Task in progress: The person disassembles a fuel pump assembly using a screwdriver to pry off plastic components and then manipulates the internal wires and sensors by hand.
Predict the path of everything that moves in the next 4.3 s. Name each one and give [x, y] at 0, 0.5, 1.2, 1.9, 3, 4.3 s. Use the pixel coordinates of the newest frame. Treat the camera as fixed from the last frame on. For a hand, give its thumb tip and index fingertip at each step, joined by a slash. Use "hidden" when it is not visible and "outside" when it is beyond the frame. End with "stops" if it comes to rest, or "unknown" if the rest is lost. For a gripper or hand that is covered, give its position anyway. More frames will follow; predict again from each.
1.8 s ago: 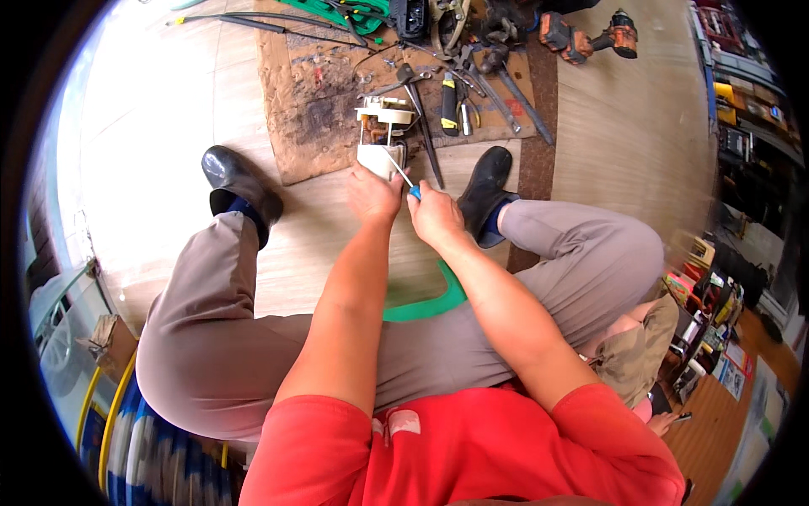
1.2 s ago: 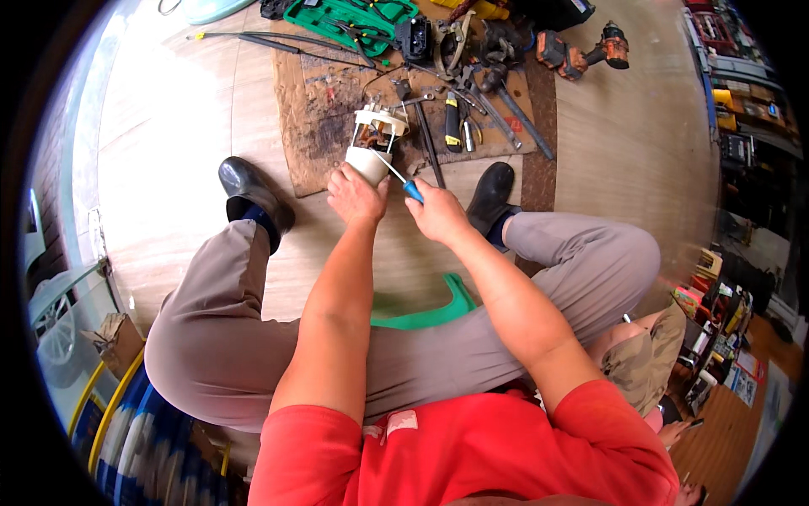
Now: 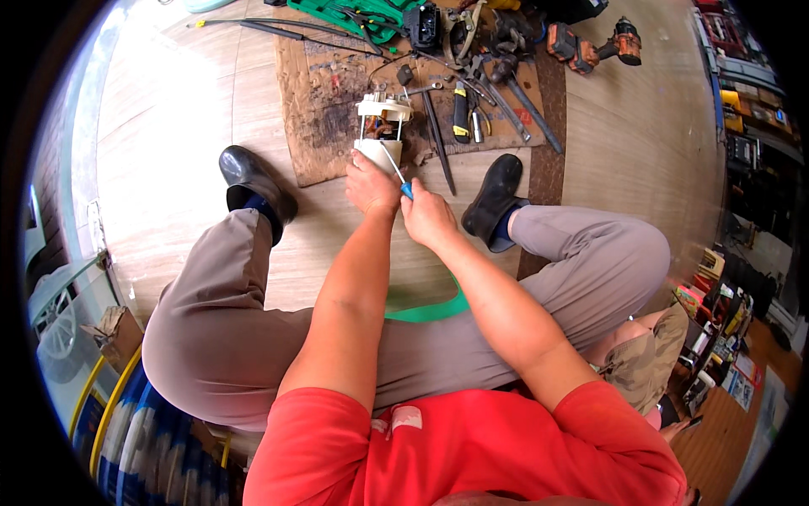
white plastic fuel pump assembly: [380, 134] [380, 132] [392, 137] [398, 139] [404, 141] [406, 142]
blue-handled screwdriver: [403, 181] [396, 182] [427, 176] [429, 174] [444, 162] [434, 183]
left hand: [395, 171]/[350, 151] [388, 168]/[348, 155] [410, 179]/[362, 154] [411, 185]/[374, 154] [417, 180]/[373, 150] [419, 183]/[376, 154]
right hand: [404, 198]/[415, 182] [393, 195]/[402, 185] [427, 192]/[436, 188] [439, 181]/[446, 171] [458, 175]/[466, 175] [438, 194]/[445, 199]

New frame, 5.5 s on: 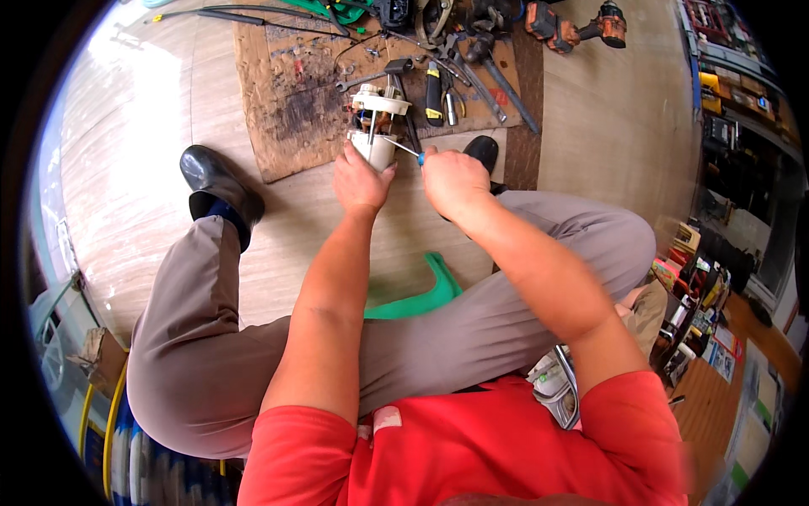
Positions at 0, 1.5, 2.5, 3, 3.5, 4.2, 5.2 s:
white plastic fuel pump assembly: [375, 128] [387, 137] [386, 143] [391, 150] [400, 158] [355, 155] [358, 147]
blue-handled screwdriver: [416, 154] [436, 142] [435, 142] [435, 142] [442, 161] [413, 155] [360, 192]
left hand: [392, 168]/[345, 142] [374, 180]/[354, 134] [373, 182]/[357, 137] [371, 189]/[367, 145] [375, 190]/[376, 144] [345, 199]/[315, 156] [351, 190]/[321, 154]
right hand: [432, 171]/[437, 166] [447, 148]/[452, 141] [447, 145]/[450, 138] [446, 147]/[452, 137] [455, 166]/[467, 158] [435, 175]/[441, 172] [361, 219]/[375, 215]

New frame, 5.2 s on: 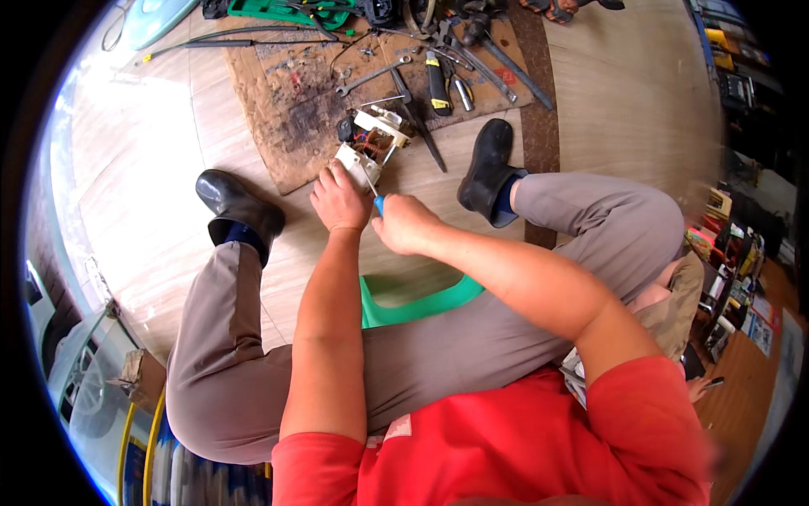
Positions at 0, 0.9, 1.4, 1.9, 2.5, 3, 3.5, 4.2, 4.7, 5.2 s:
white plastic fuel pump assembly: [370, 148] [372, 153] [371, 149] [365, 135] [352, 126] [351, 126] [343, 124] [399, 86] [490, 54] [583, 83]
blue-handled screwdriver: [375, 194] [379, 183] [374, 197] [369, 198] [400, 188] [417, 167] [429, 173] [446, 180] stops
left hand: [370, 191]/[334, 159] [370, 194]/[335, 165] [342, 183]/[332, 164] [336, 168]/[325, 151] [359, 171]/[318, 149] [359, 172]/[314, 142] [354, 168]/[312, 141] [409, 179]/[335, 82] [509, 192]/[386, 48] [504, 284]/[375, 65]
right hand: [379, 221]/[394, 215] [382, 202]/[390, 204] [366, 211]/[375, 207] [348, 201]/[361, 190] [389, 184]/[396, 179] [412, 176]/[420, 171] [387, 142]/[400, 140] [419, 20]/[400, 20] outside [751, 167]/[709, 22]

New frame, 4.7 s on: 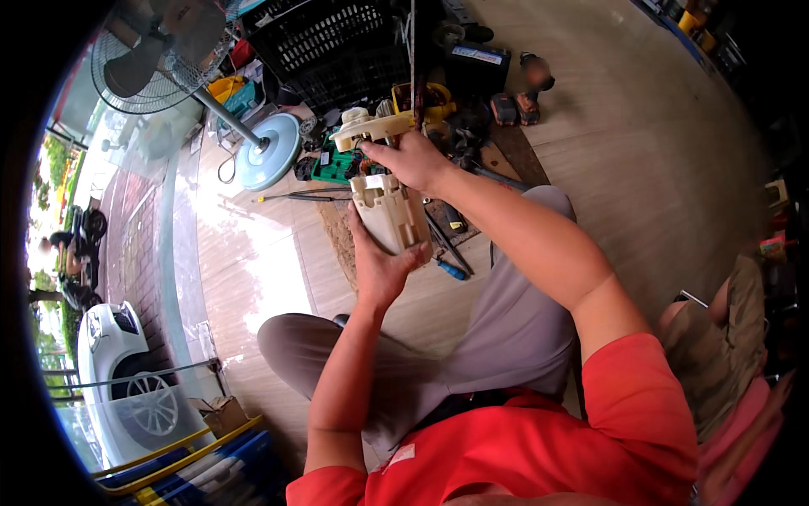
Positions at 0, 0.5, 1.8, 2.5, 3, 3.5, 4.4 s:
white plastic fuel pump assembly: [386, 190] [375, 189] [380, 180] [394, 185] [365, 173] [369, 178] [402, 210]
left hand: [423, 245]/[353, 200] [403, 277]/[355, 207] [422, 257]/[364, 200] [408, 278]/[354, 186] [395, 243]/[321, 201] [403, 245]/[332, 219] [368, 257]/[389, 214]
right hand: [364, 146]/[361, 142] [383, 172]/[359, 154] [380, 156]/[368, 145] [420, 117]/[388, 131] [410, 119]/[386, 134] [385, 182]/[378, 148] [391, 154]/[386, 172]

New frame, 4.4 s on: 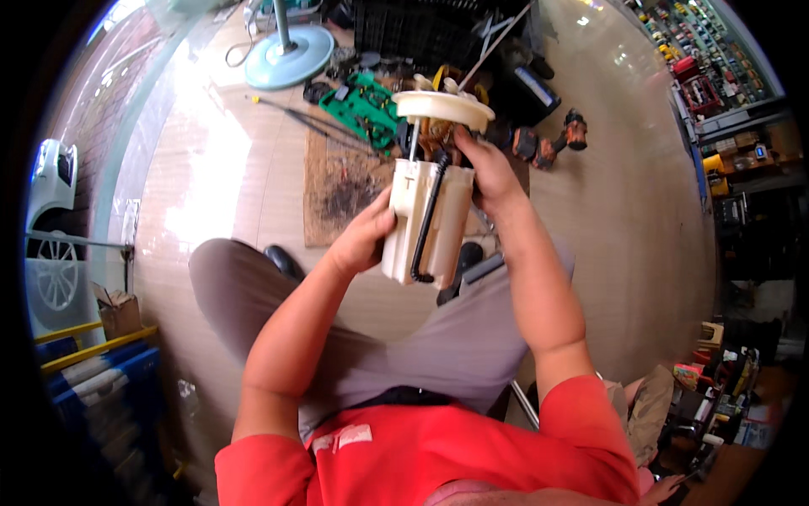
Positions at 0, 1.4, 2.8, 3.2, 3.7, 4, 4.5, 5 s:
white plastic fuel pump assembly: [432, 187] [339, 157] [332, 154] [338, 154] [336, 156] [338, 158] [367, 167] [374, 181]
left hand: [389, 218]/[412, 183] [346, 164]/[334, 151] [354, 162]/[318, 157] [365, 168]/[314, 157] [351, 166]/[321, 151] [335, 162]/[335, 145] [335, 161]/[380, 153] [334, 169]/[382, 160]
right hand: [451, 130]/[430, 142] [380, 198]/[397, 175] [385, 189]/[396, 172] [389, 185]/[398, 182] [388, 198]/[397, 175] [392, 216]/[388, 177] [391, 206]/[395, 165] [389, 203]/[398, 161]

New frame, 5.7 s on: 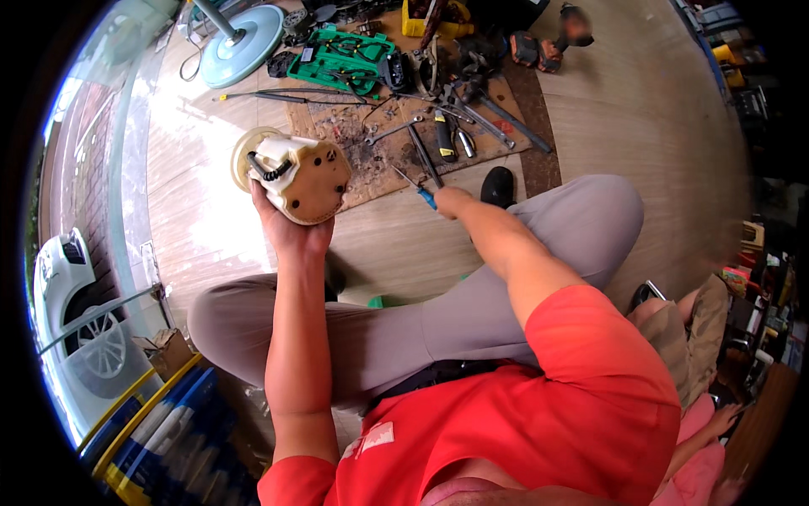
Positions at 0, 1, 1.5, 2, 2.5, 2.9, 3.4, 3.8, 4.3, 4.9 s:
white plastic fuel pump assembly: [296, 175] [300, 188] [305, 164] [369, 179] [377, 169] [402, 171] [388, 154] [383, 141] [390, 145] [397, 144]
blue-handled screwdriver: [420, 190] [376, 187] [374, 130] [409, 158] [424, 170] [449, 194] [433, 174] [424, 126] stops
left hand: [252, 180]/[287, 147] [291, 173]/[306, 176] [287, 160]/[311, 148] [385, 172]/[358, 193] [385, 169]/[369, 190] [406, 171]/[401, 176] [397, 150]/[370, 174] [386, 135]/[374, 158] [367, 159]/[373, 160] [359, 143]/[363, 143]
right hand: [442, 212]/[447, 207] [387, 196]/[395, 196] [374, 151]/[387, 152] [398, 181]/[413, 178] [415, 174]/[417, 174] [440, 176]/[433, 190] [428, 160]/[430, 173] [411, 150]/[431, 139] [405, 146]/[418, 138] [407, 147]/[421, 138]

